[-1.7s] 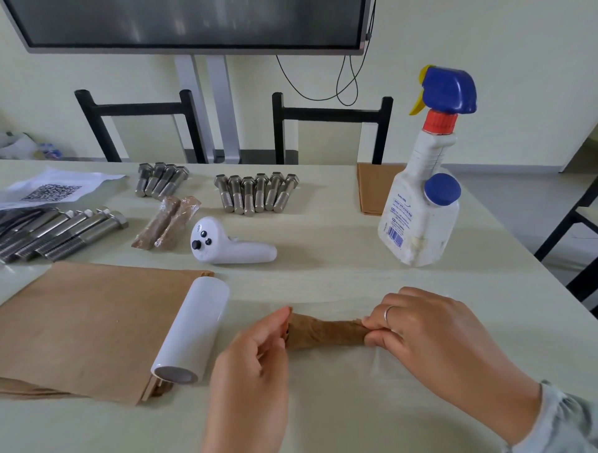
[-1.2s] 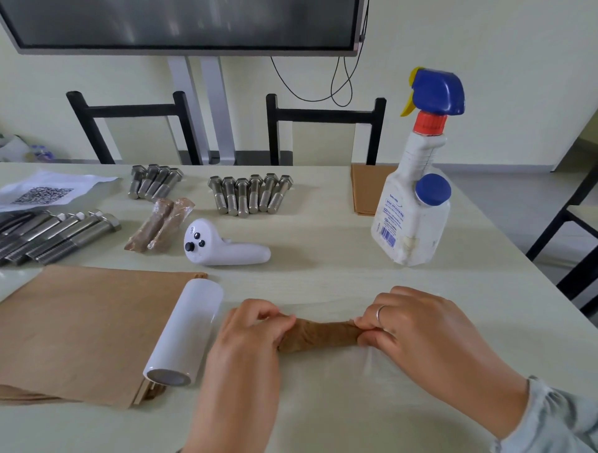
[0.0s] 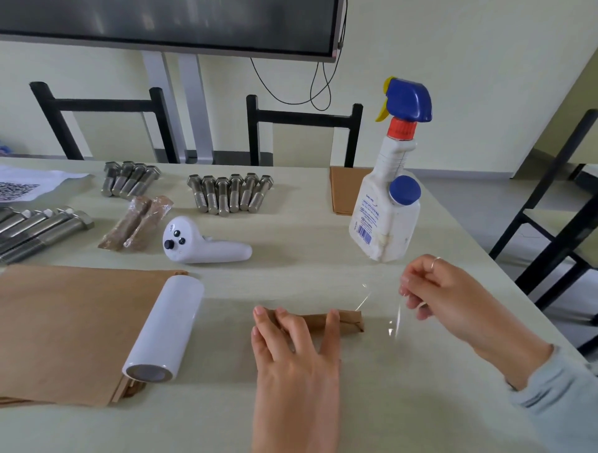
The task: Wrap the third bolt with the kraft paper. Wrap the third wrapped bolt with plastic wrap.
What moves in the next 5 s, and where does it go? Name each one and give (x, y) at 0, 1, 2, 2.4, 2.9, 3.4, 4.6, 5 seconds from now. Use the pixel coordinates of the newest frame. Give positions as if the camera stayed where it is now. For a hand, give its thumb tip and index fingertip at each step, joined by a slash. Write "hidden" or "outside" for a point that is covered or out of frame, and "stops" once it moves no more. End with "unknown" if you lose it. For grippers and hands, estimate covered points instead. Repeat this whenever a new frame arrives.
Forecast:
bolt wrapped in kraft paper: (316, 321) (316, 322) (211, 310) (214, 308) (222, 315) (255, 320) hidden (269, 336)
white roll of plastic wrap: (164, 328) (164, 328) (164, 328) (164, 328) (177, 314) (181, 314) (234, 303) (281, 276)
left hand: (310, 373)/(308, 350) (288, 377)/(286, 355) (258, 340)/(232, 305) (210, 335)/(200, 269) (191, 293)/(187, 288) (204, 296)/(213, 307) (211, 329)/(230, 289) (238, 314)/(234, 269)
right hand: (401, 275)/(400, 286) (370, 281)/(356, 282) (181, 297)/(165, 277) (186, 287)/(170, 270) (186, 298)/(167, 290) (218, 308)/(198, 299) (206, 292)/(239, 236) (247, 287)/(250, 213)

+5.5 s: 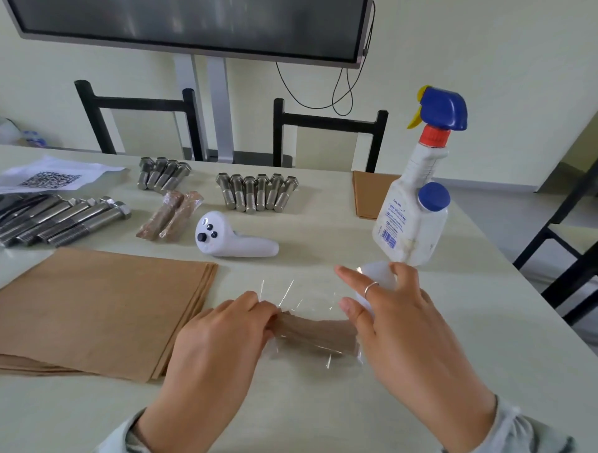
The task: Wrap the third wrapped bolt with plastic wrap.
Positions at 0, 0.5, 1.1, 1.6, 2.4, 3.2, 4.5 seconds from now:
bolt wrapped in kraft paper: (315, 333) (315, 331) (333, 314) (367, 268) (344, 254) (345, 251) (358, 247)
white roll of plastic wrap: (377, 290) (374, 305) (386, 309) (404, 265) (379, 262) (371, 252) (381, 262)
left hand: (264, 362)/(273, 340) (275, 374)/(286, 337) (330, 328)/(316, 330) (389, 272)/(358, 291) (347, 227)/(341, 249) (350, 234)/(344, 277) (361, 250)/(347, 282)
right hand: (339, 298)/(330, 255) (335, 334)/(339, 299) (350, 332)/(343, 281) (411, 246)/(363, 221) (373, 218)/(341, 212) (347, 234)/(344, 225) (378, 250)/(345, 212)

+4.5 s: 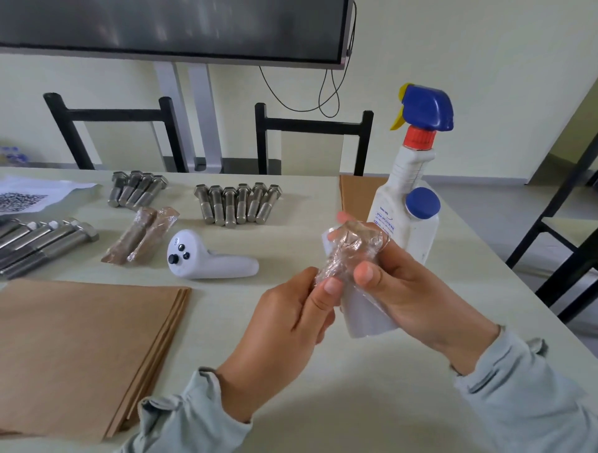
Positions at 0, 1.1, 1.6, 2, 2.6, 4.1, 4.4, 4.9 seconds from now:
bolt wrapped in kraft paper: (336, 271) (317, 298) (319, 302) (314, 304) (317, 302) (308, 296) (309, 296) (313, 295)
white roll of plastic wrap: (360, 294) (350, 312) (345, 308) (339, 299) (350, 281) (339, 297) (344, 291) (341, 291)
left hand: (339, 275)/(328, 309) (309, 258)/(330, 274) (338, 277)/(336, 274) (314, 267)/(336, 283) (309, 266)/(333, 267) (316, 270)/(330, 264) (312, 271)/(321, 277) (308, 269)/(324, 272)
right hand: (356, 279)/(322, 229) (311, 268)/(300, 263) (338, 254)/(314, 234) (333, 258)/(314, 245) (329, 270)/(313, 238) (337, 263)/(345, 239) (340, 257)/(347, 231) (329, 261)/(344, 228)

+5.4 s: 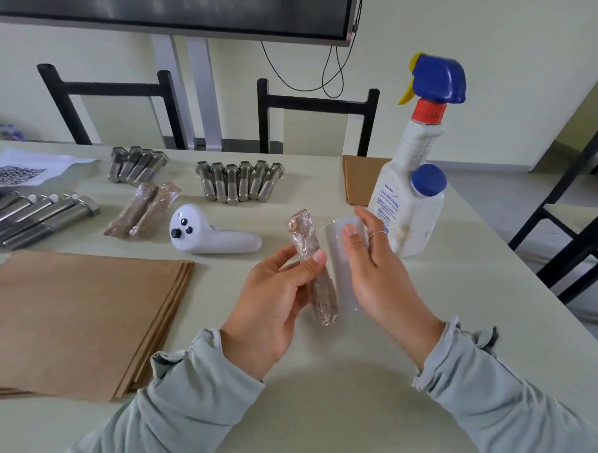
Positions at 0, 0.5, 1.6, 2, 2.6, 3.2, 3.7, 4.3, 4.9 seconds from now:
bolt wrapped in kraft paper: (315, 267) (327, 264) (330, 256) (333, 259) (332, 259) (332, 261) (337, 260) (306, 266) (298, 270)
white roll of plastic wrap: (344, 264) (349, 255) (351, 243) (356, 243) (354, 240) (358, 249) (360, 252) (348, 270) (340, 283)
left hand: (328, 259)/(324, 245) (330, 255)/(345, 248) (334, 264)/(349, 250) (340, 257)/(360, 246) (343, 273)/(356, 266) (339, 270)/(354, 261) (342, 272)/(364, 259) (315, 247)/(334, 251) (333, 238)/(318, 278)
right hand: (351, 226)/(353, 204) (343, 229)/(345, 200) (346, 221)/(345, 192) (347, 227)/(358, 194) (348, 221)/(346, 188) (363, 219)/(352, 193) (353, 223)/(341, 209) (337, 238)/(340, 223) (310, 256)/(328, 241)

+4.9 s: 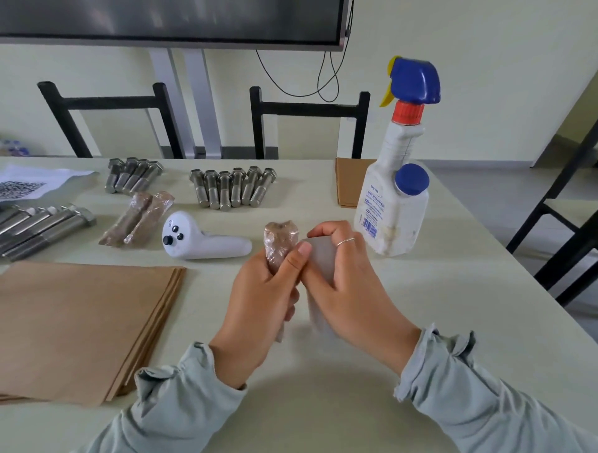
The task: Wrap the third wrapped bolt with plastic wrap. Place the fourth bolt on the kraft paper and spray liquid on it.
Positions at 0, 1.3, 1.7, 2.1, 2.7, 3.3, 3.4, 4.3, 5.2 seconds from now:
bolt wrapped in kraft paper: (279, 271) (374, 320) (248, 229) (252, 268) (160, 257) (107, 191) (114, 190) (112, 219) (106, 223)
white roll of plastic wrap: (321, 283) (319, 260) (319, 289) (327, 293) (341, 294) (336, 300) (333, 299) (327, 297) (290, 266)
left hand: (312, 238)/(299, 278) (363, 299)/(357, 280) (276, 198)/(276, 245) (268, 223)/(281, 226) (189, 221)/(194, 226) (126, 164)/(125, 194) (129, 178)/(117, 201) (117, 216)/(111, 216) (306, 258)/(286, 231)
right hand: (292, 258)/(308, 242) (303, 264)/(311, 241) (306, 254)/(313, 241) (304, 256)/(316, 244) (316, 262)/(324, 248) (308, 268)/(313, 253) (306, 270)/(310, 255) (300, 266)/(306, 254) (319, 236)/(313, 217)

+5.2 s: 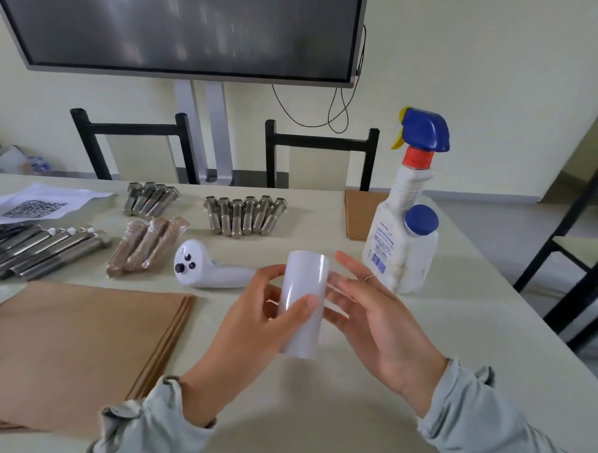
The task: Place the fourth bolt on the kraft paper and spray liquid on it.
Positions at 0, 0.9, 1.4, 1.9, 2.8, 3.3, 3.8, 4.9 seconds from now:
white roll of plastic wrap: (303, 304) (292, 317) (260, 309) (249, 294) (231, 277) (186, 279) (170, 334) (202, 338)
left hand: (320, 297)/(299, 266) (282, 270)/(314, 285) (249, 254)/(288, 280) (235, 254)/(276, 264) (217, 244)/(246, 253) (174, 249)/(211, 255) (180, 312)/(193, 316) (225, 337)/(228, 307)
right hand: (331, 274)/(326, 253) (365, 269)/(357, 289) (374, 270)/(364, 287) (395, 263)/(379, 269) (412, 255)/(397, 269) (400, 258)/(392, 267) (430, 299)/(429, 297) (449, 316)/(428, 322)

